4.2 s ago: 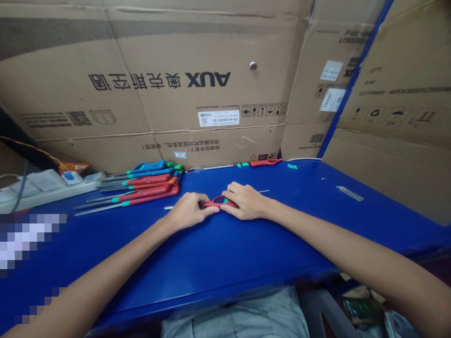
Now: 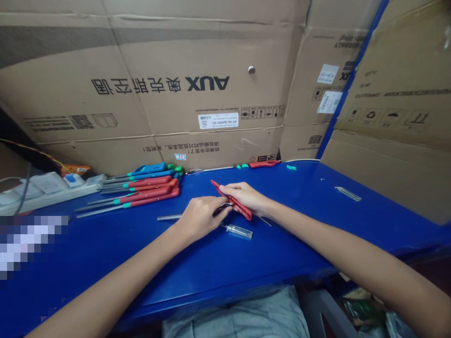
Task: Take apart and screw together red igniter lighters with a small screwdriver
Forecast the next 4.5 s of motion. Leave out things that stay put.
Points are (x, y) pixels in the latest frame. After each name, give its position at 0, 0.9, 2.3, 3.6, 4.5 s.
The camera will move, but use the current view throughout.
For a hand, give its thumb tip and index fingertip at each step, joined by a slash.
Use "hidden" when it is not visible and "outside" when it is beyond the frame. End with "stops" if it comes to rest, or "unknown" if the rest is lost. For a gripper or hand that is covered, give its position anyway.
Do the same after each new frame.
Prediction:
red lighter casing half: (233, 202) (244, 175) (225, 199) (225, 199) (226, 192)
red lighter casing half: hidden (234, 197) (225, 203) (225, 202) (226, 195)
metal lighter tube with wires: (173, 218) (176, 218) (190, 225) stops
small purple-handled screwdriver: (262, 219) hidden (273, 185) hidden hidden
left hand: (229, 208)/(229, 206) (233, 221)/(232, 215) (207, 207)/(206, 208) (205, 207)/(206, 206) (204, 190)/(204, 194)
right hand: (219, 187)/(222, 198) (242, 183)/(245, 172) (235, 207)/(225, 191) (237, 208)/(233, 194) (244, 196)/(238, 193)

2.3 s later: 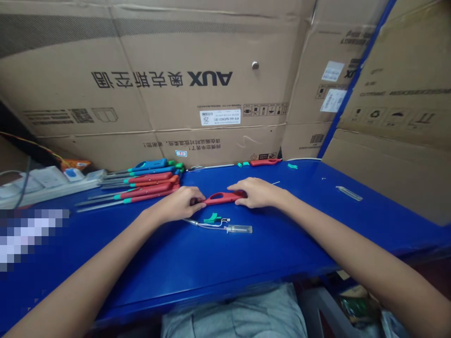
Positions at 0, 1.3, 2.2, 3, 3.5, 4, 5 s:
red lighter casing half: (225, 196) (226, 196) (227, 189) (220, 191) (270, 161) (266, 161) (260, 160)
red lighter casing half: (225, 200) (226, 200) (227, 192) (219, 195) (270, 164) (266, 164) (261, 163)
small purple-handled screwdriver: (274, 183) hidden hidden (266, 188) (285, 181) (281, 179) (276, 176)
left hand: (207, 204)/(206, 205) (205, 204)/(206, 203) (205, 187)/(205, 191) (207, 177)/(203, 195) (216, 195)/(206, 206) (217, 204)/(211, 209) (216, 205)/(207, 211)
right hand: (236, 204)/(226, 189) (238, 205)/(233, 192) (245, 194)/(238, 191) (224, 201)/(220, 193) (272, 158)/(276, 159) unknown

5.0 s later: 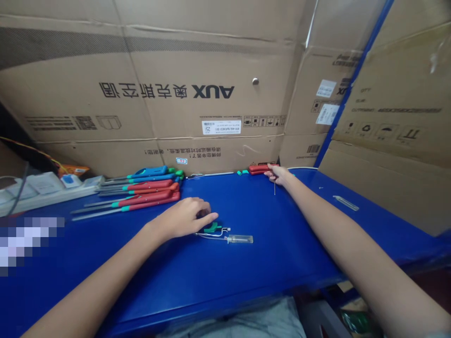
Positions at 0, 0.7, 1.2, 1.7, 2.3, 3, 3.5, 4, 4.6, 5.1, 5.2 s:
metal lighter tube with wires: (199, 234) (219, 229) (208, 227) (210, 225) (209, 224) (157, 227) (155, 226) (154, 219) (191, 217) (186, 217) (186, 217)
clear gas tank: (241, 239) (241, 239) (241, 239) (241, 239) (241, 239) (232, 220) (229, 219) (237, 207) (322, 201) (340, 201) (341, 201)
green lighter trigger: (211, 227) (213, 222) (212, 212) (246, 184) (269, 179) (292, 175) stops
left hand: (218, 214)/(208, 220) (217, 232)/(214, 221) (214, 217)/(212, 212) (218, 216)/(216, 202) (207, 229)/(202, 228) (222, 222)/(221, 224) (220, 220)/(220, 225) (212, 214)/(212, 215) (197, 224)/(198, 212) (187, 221)/(193, 211) (186, 222)/(190, 213)
right hand: (268, 166)/(266, 169) (228, 227)/(228, 224) (230, 223)/(228, 220) (251, 186)/(250, 186) (280, 175)/(282, 175) (232, 226)/(231, 220) (229, 222)/(226, 221) (239, 213)/(235, 208) (317, 201)/(318, 200) (337, 202)/(339, 202) (338, 202)/(340, 202)

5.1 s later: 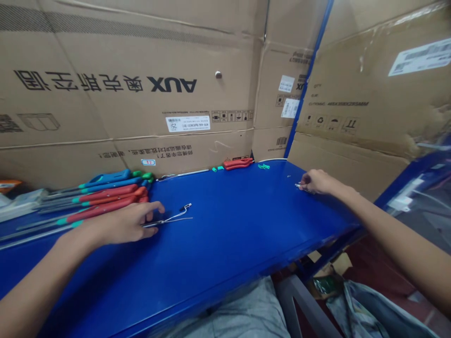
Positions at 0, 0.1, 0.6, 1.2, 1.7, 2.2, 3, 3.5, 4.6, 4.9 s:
metal lighter tube with wires: (155, 223) (154, 224) (175, 210) (159, 202) (181, 186) (179, 178) (184, 174) stops
small purple-handled screwdriver: hidden hidden hidden (228, 197) hidden hidden (219, 157) hidden hidden hidden
red igniter lighter: (102, 208) (102, 208) (102, 208) (102, 208) (102, 208) (102, 208) (128, 201) (147, 206) (194, 216) (207, 240)
green lighter collar: hidden hidden hidden hidden hidden hidden hidden hidden (184, 219) (182, 243)
left hand: (156, 227)/(163, 216) (154, 229)/(160, 218) (171, 213)/(172, 215) (173, 193)/(176, 186) (184, 203)/(185, 195) (185, 216)/(190, 212) (129, 207)/(129, 204) unknown
right hand: (301, 188)/(303, 188) (302, 188)/(304, 188) (266, 187)/(271, 189) (178, 207)/(181, 201) (199, 192)/(198, 190) (201, 177)/(197, 178) (213, 162)/(211, 162) (230, 173)/(228, 175) (205, 221)/(211, 211) (219, 246)/(224, 243)

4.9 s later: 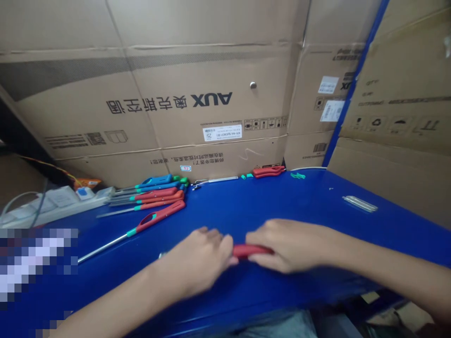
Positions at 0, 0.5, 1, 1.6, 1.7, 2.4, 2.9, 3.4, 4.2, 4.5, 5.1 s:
small purple-handled screwdriver: hidden hidden hidden hidden hidden hidden (269, 202) (264, 194) (254, 179) (249, 186) (248, 186)
red igniter lighter: (243, 251) (312, 233) (369, 219) (303, 210) (277, 211) (226, 212) (227, 218) (227, 221) (226, 221) (226, 224) (224, 226)
green lighter collar: (215, 249) (212, 332) (212, 213) (244, 174) (243, 177) (243, 177) (243, 177) (243, 177) hidden hidden hidden
left hand: (235, 261)/(223, 257) outside (216, 213)/(212, 216) (246, 173)/(241, 171) (251, 187)/(247, 188) (215, 214)/(219, 208) (217, 218)/(218, 215) (215, 220)/(214, 222) (227, 221)/(226, 216) (231, 227)/(228, 221) (227, 229)/(224, 224)

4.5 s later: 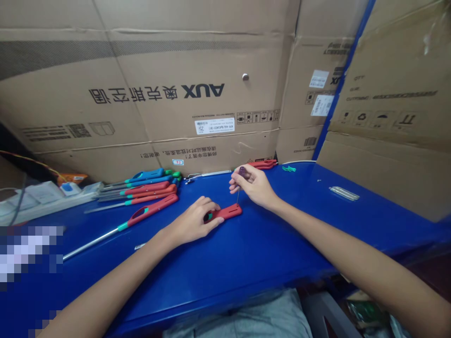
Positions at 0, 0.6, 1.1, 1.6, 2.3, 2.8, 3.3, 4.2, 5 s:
small purple-handled screwdriver: (241, 178) (240, 179) (232, 185) (230, 188) (235, 188) (235, 187) (236, 186) (228, 188) (239, 193)
red igniter lighter: (218, 215) (215, 218) (215, 221) (226, 221) stops
left hand: (224, 219)/(221, 214) (219, 221)/(217, 216) (216, 224)/(217, 217) (240, 209)/(236, 212) (241, 210)/(239, 212) (241, 209)/(238, 211) (240, 207)/(238, 209) (238, 208)/(229, 211) (238, 228)/(233, 218)
right hand: (231, 177)/(233, 177) (231, 173)/(235, 175) (223, 191)/(227, 186) (230, 200)/(227, 192) (231, 195)/(227, 185) (233, 194)/(228, 183) (233, 191)/(231, 178) (229, 199)/(223, 180) (227, 210)/(230, 194)

